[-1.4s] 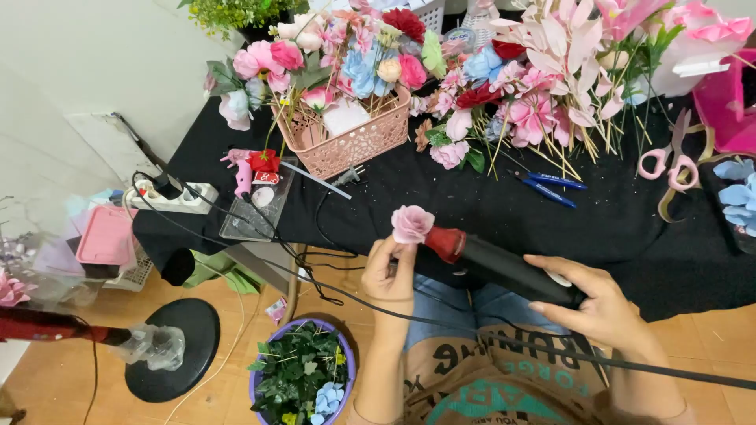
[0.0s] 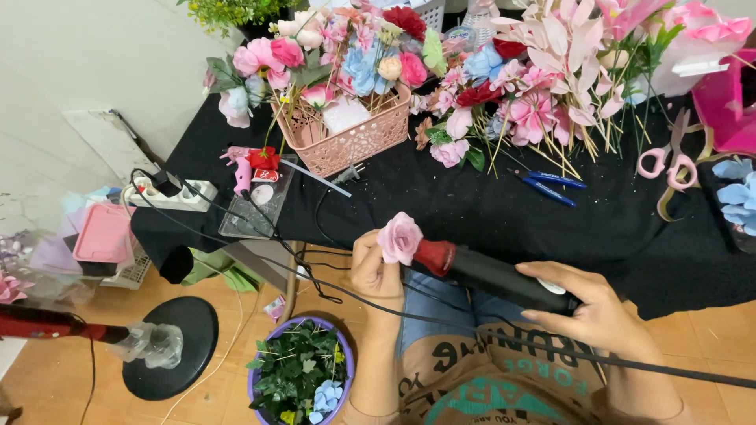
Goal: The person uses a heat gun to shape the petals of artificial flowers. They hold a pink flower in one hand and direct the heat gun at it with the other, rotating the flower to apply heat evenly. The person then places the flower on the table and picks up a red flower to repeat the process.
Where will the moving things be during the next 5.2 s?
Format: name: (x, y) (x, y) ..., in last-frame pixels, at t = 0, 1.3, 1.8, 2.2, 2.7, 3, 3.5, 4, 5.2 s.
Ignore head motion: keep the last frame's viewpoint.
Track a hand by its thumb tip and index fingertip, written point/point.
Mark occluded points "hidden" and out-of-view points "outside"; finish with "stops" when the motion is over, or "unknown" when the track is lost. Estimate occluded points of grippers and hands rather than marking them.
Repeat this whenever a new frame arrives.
black heat gun with red nozzle: (499, 277) (515, 261) (519, 270) (516, 263) (504, 263) (503, 262) (515, 261) (508, 267) (512, 267)
pale pink artificial rose: (399, 238) (403, 239) (408, 244) stops
left hand: (395, 243)/(400, 236) (387, 245)/(397, 237) (397, 249)/(400, 239) (399, 253)/(405, 252) (403, 253)/(413, 251) (406, 254)/(413, 248) (403, 252)/(412, 251) (409, 255)/(417, 251) (406, 252)/(417, 264)
right hand: (527, 315)/(522, 268) (553, 305)/(546, 255) (562, 309)/(547, 262) (560, 305)/(544, 254) (546, 302)/(530, 252) (545, 302)/(529, 252) (560, 301)/(543, 253) (553, 306)/(529, 255) (560, 304)/(537, 258)

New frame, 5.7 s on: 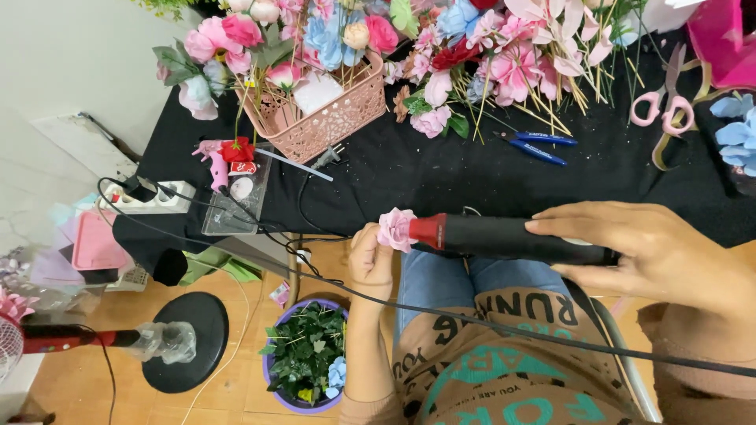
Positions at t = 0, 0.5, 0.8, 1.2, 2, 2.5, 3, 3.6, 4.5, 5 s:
black heat gun with red nozzle: (510, 240) (498, 251) (474, 227) (478, 255) (492, 220) (517, 209) (500, 223) (494, 224) (467, 240) (452, 262)
pale pink artificial rose: (396, 229) (365, 211) (384, 217) (367, 212) (367, 206) (369, 207) (375, 214) (371, 220) (370, 214) (367, 211)
left hand: (389, 236)/(400, 247) (373, 226)/(369, 214) (385, 230)/(375, 216) (375, 227)/(365, 217) (373, 220)/(366, 213) (377, 223)/(363, 211) (379, 231)/(363, 219) (376, 233)/(369, 224) (376, 230)/(365, 215) (378, 231)/(364, 220)
right hand: (565, 276)/(533, 227) (544, 284)/(522, 240) (510, 266)/(501, 216) (517, 288)/(501, 242) (525, 261)/(519, 209) (549, 259)/(551, 206) (532, 267)/(530, 219) (525, 269)/(523, 219) (501, 277)/(490, 228) (488, 295)/(474, 247)

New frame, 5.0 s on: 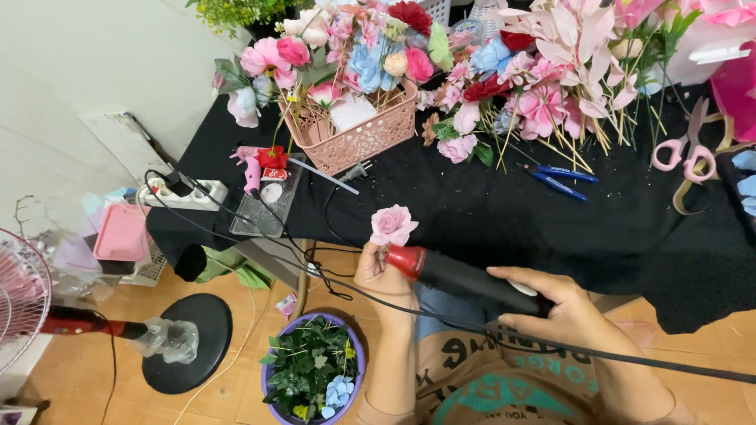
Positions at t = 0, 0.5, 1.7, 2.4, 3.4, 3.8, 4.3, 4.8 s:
black heat gun with red nozzle: (469, 282) (500, 258) (502, 274) (507, 277) (496, 279) (489, 278) (489, 267) (494, 270)
pale pink artificial rose: (392, 226) (396, 228) (400, 241) (401, 237) (404, 230) (394, 229) (400, 230) (407, 232)
left hand: (400, 246)/(388, 234) (399, 242)/(395, 232) (396, 249)/(408, 257) (395, 249)/(407, 256) (407, 248)/(398, 237) (404, 243)/(390, 229) (408, 247)/(399, 232) (407, 250)/(398, 234)
right hand: (503, 319)/(492, 270) (529, 300)/(525, 251) (538, 313)/(526, 265) (543, 316)/(535, 267) (529, 315)/(520, 267) (522, 314)/(512, 269) (522, 304)/(515, 257) (528, 308)/(521, 260)

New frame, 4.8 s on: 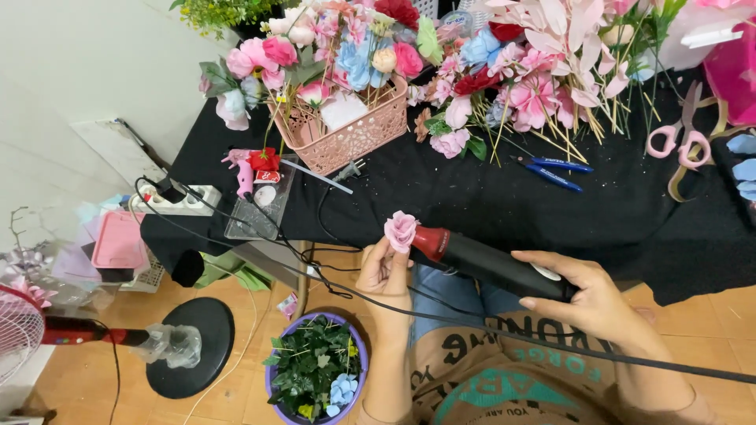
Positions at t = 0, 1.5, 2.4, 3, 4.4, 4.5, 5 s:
black heat gun with red nozzle: (490, 264) (485, 256) (484, 269) (505, 244) (507, 255) (500, 268) (511, 254)
pale pink artificial rose: (400, 230) (390, 224) (392, 229) (388, 225) (391, 244) (394, 246) (399, 244)
right hand: (525, 302)/(517, 253) (519, 294)/(511, 247) (518, 303)/(508, 256) (534, 287)/(534, 239) (540, 297)/(537, 249) (532, 303)/(525, 257) (543, 294)/(539, 248)

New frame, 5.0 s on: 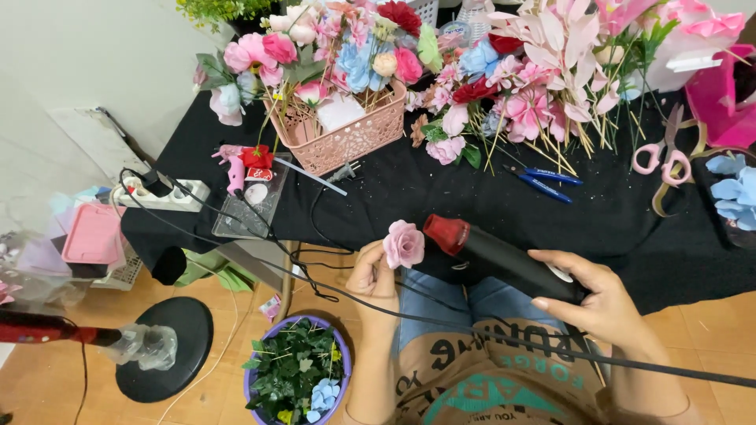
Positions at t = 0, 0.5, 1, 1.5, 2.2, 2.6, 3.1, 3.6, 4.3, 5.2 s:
black heat gun with red nozzle: (506, 261) (486, 201) (440, 176) (438, 176) (438, 176) (438, 176) (438, 176) (438, 176) (440, 172) (498, 260)
pale pink artificial rose: (403, 244) (380, 237) (385, 204) (433, 185) (452, 111) (434, 120) stops
bright reddish-pink artificial rose: (311, 91) (311, 91) (311, 91) (311, 91) (311, 91) (311, 91) (311, 91) (310, 93) (292, 32) (382, 211)
left hand: (388, 253)/(395, 244) (378, 243)/(371, 234) (390, 214)/(379, 199) (443, 197)/(430, 180) (346, 149)/(338, 135) (339, 156)/(338, 145) (316, 124)/(315, 124) (312, 127)/(306, 117) (307, 67)/(305, 74) (379, 236)/(377, 229)
right hand: (536, 301)/(533, 255) (507, 237)/(508, 195) (458, 205)/(454, 172) (459, 214)/(451, 198) (490, 142)/(486, 131) (480, 155)/(474, 140) (466, 170)/(465, 149) (472, 155)/(467, 140) (448, 199)/(448, 160) (526, 290)/(506, 240)

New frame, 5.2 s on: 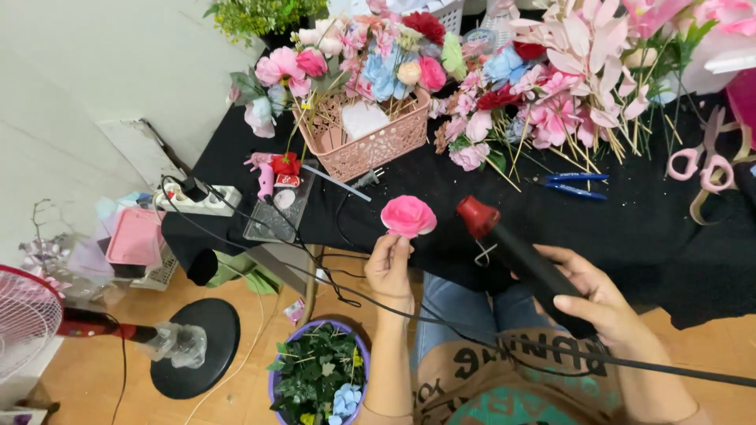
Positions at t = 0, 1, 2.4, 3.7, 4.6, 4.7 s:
black heat gun with red nozzle: (526, 267) (524, 282) (537, 282) (532, 287) (531, 288) (527, 290)
bright reddish-pink artificial rose: (408, 216) (426, 232) (439, 254) (429, 244) (436, 238) (438, 241)
left hand: (404, 241)/(402, 234) (407, 242)/(409, 235) (410, 253)/(423, 251) stops
right hand: (556, 298)/(534, 247) (553, 322)/(538, 268) (571, 320)/(555, 269) (571, 323)/(552, 274) (568, 328)/(550, 277) (564, 330)/(544, 279)

